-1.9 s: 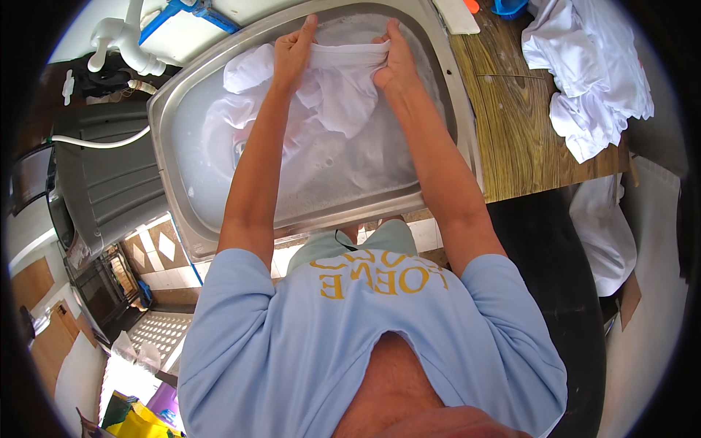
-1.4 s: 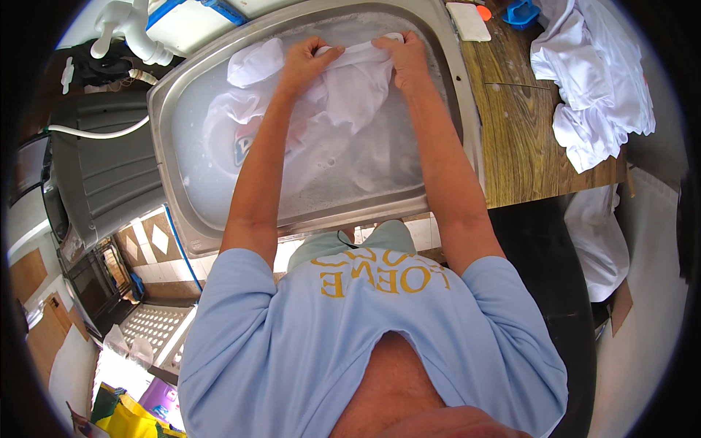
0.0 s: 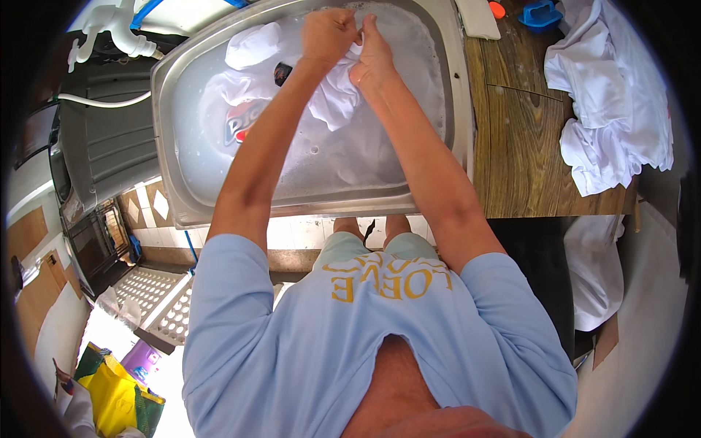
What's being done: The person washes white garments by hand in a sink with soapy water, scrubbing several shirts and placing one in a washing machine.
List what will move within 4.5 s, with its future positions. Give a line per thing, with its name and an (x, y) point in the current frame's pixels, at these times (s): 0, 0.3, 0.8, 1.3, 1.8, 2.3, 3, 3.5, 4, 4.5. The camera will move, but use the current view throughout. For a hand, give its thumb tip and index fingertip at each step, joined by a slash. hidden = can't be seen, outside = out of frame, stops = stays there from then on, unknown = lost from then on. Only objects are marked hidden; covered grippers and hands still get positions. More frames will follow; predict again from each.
white T-shirt with colorful logo: (326, 99) (325, 98) (302, 102) (318, 100) (316, 99) (279, 108) (289, 105) (294, 104) (318, 103) (291, 108)
left hand: (357, 17)/(354, 28) (356, 20)/(353, 27) (375, 34)/(370, 40) (315, 24)/(311, 55) (314, 25)/(312, 55) (344, 47)/(335, 45) (366, 17)/(360, 25) (364, 16)/(358, 33) (354, 19)/(346, 30) (372, 29)/(365, 37)
right hand: (376, 14)/(356, 29) (373, 20)/(350, 25) (380, 17)/(365, 33) (371, 12)/(360, 33) (371, 11)/(355, 30) (358, 25)/(367, 30) (374, 16)/(352, 30) (374, 18)/(353, 30) (364, 15)/(347, 32) (371, 18)/(359, 35)

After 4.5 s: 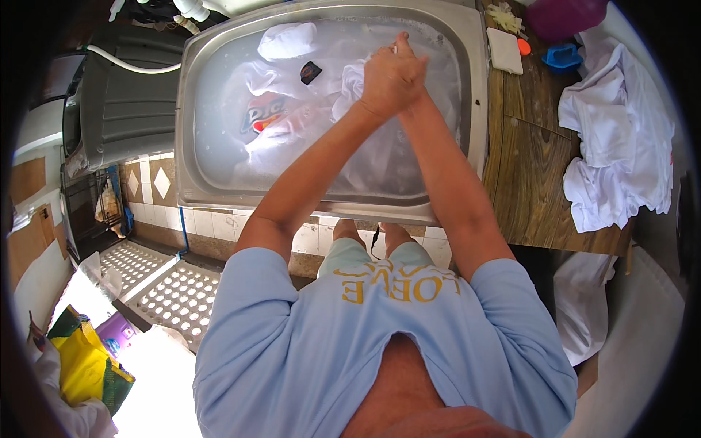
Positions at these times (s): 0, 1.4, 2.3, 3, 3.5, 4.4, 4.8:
white T-shirt with colorful logo: (312, 109) (312, 110) (334, 104) (334, 87) (342, 92) (336, 95) (322, 98)
left hand: (400, 46)/(392, 53) (381, 34)/(375, 50) (334, 23)/(331, 52) (317, 35)/(319, 37) (336, 39)/(334, 39) (436, 69)/(419, 77) (404, 41)/(394, 48)
right hand: (401, 36)/(387, 51) (393, 35)/(376, 48) (395, 27)/(375, 41) (376, 27)/(386, 30) (382, 38)/(390, 37) (393, 50)/(381, 45) (395, 37)/(386, 48)

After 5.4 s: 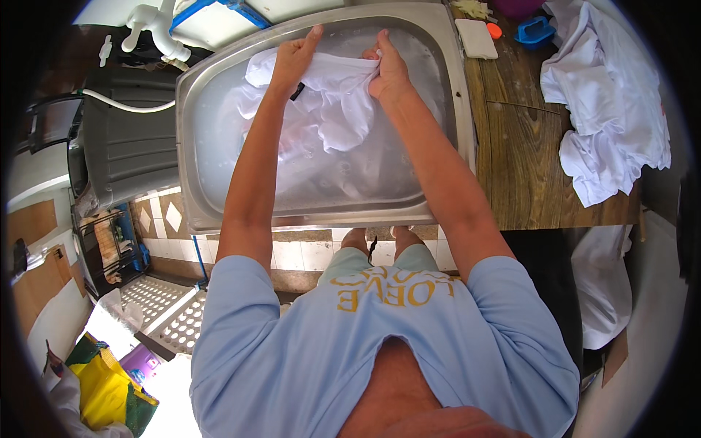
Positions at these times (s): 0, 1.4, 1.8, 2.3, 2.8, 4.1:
white T-shirt with colorful logo: (329, 104) (330, 109) (329, 114) (331, 107) (299, 124) (334, 124)
left hand: (323, 35)/(310, 61) (330, 35)/(320, 61) (337, 70)/(322, 77) (323, 29)/(337, 44) (372, 35)/(366, 47) (298, 150)/(296, 144)
right hand: (383, 29)/(381, 50) (383, 31)/(374, 48) (370, 58)/(378, 56) (360, 44)/(354, 43) (368, 41)/(354, 46) (415, 77)/(398, 75)

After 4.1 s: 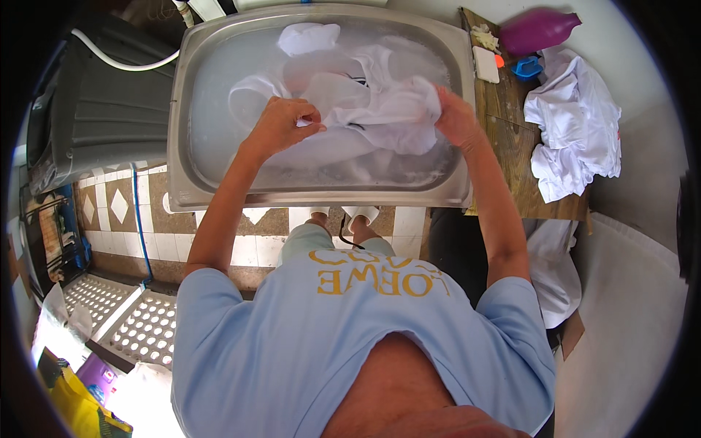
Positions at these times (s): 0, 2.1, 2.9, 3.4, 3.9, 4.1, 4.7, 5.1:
white T-shirt with colorful logo: (361, 109) (350, 93) (345, 101) (346, 114) (358, 87) (360, 86) (343, 101) (343, 96)
left hand: (317, 128)/(315, 122) outside (327, 67)/(317, 59) (368, 52)/(357, 46) (360, 3)/(355, 8) outside/(406, 2) (408, 98)/(394, 91) (398, 83)/(386, 81)
right hand: (445, 86)/(422, 79) outside (364, 55)/(366, 49) (376, 52)/(359, 52) (435, 58)/(402, 46) (373, 76)/(364, 66) (388, 66)/(371, 57) (386, 65)/(372, 57)

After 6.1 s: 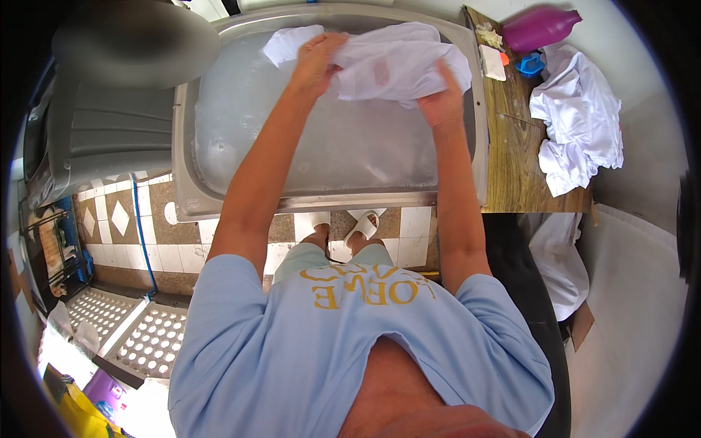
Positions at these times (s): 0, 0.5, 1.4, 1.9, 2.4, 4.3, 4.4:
white T-shirt with colorful logo: (389, 66) (375, 73) (373, 67) (342, 75) (343, 101) (365, 76) (362, 76)
left hand: (347, 39)/(343, 35) (335, 48)/(335, 52) (366, 50)/(353, 53) (316, 88)/(326, 72) (343, 95)/(338, 86) (364, 12)/(374, 27) (365, 17)/(373, 32)
right hand: (437, 60)/(423, 51) (421, 63)/(401, 56) (363, 60)/(354, 58) (347, 97)/(356, 93) (395, 73)/(408, 70) (382, 17)/(367, 6) (389, 18)/(378, 11)

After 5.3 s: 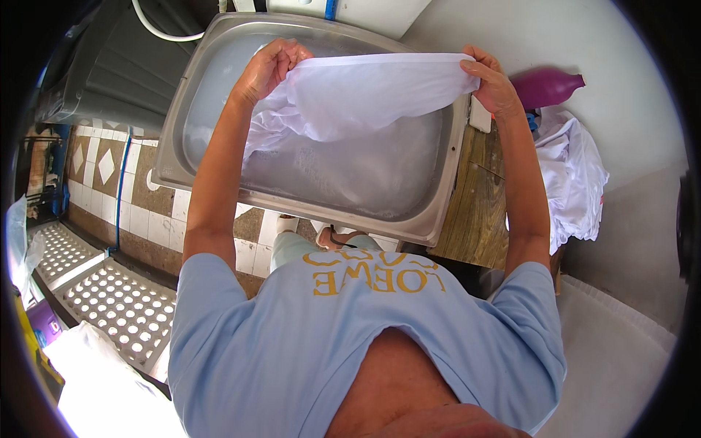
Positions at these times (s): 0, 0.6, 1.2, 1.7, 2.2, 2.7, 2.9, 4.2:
white T-shirt with colorful logo: (350, 96) (358, 94) (333, 112) (295, 113) (341, 94) (332, 95) (311, 108) (304, 89)
left hand: (292, 42)/(310, 62) (344, 60)/(338, 62) (334, 69)/(334, 74) (387, 66)/(380, 69) (336, 47)/(329, 54) (319, 61)/(324, 57) (278, 82)/(284, 77) (239, 44)/(249, 26)
right hand: (464, 62)/(466, 66) (464, 59)/(441, 41) (378, 68)/(385, 61) (368, 48)/(355, 55) (410, 26)/(395, 39) (370, 37)/(372, 43) (366, 97)/(374, 93) (381, 98)/(389, 96)

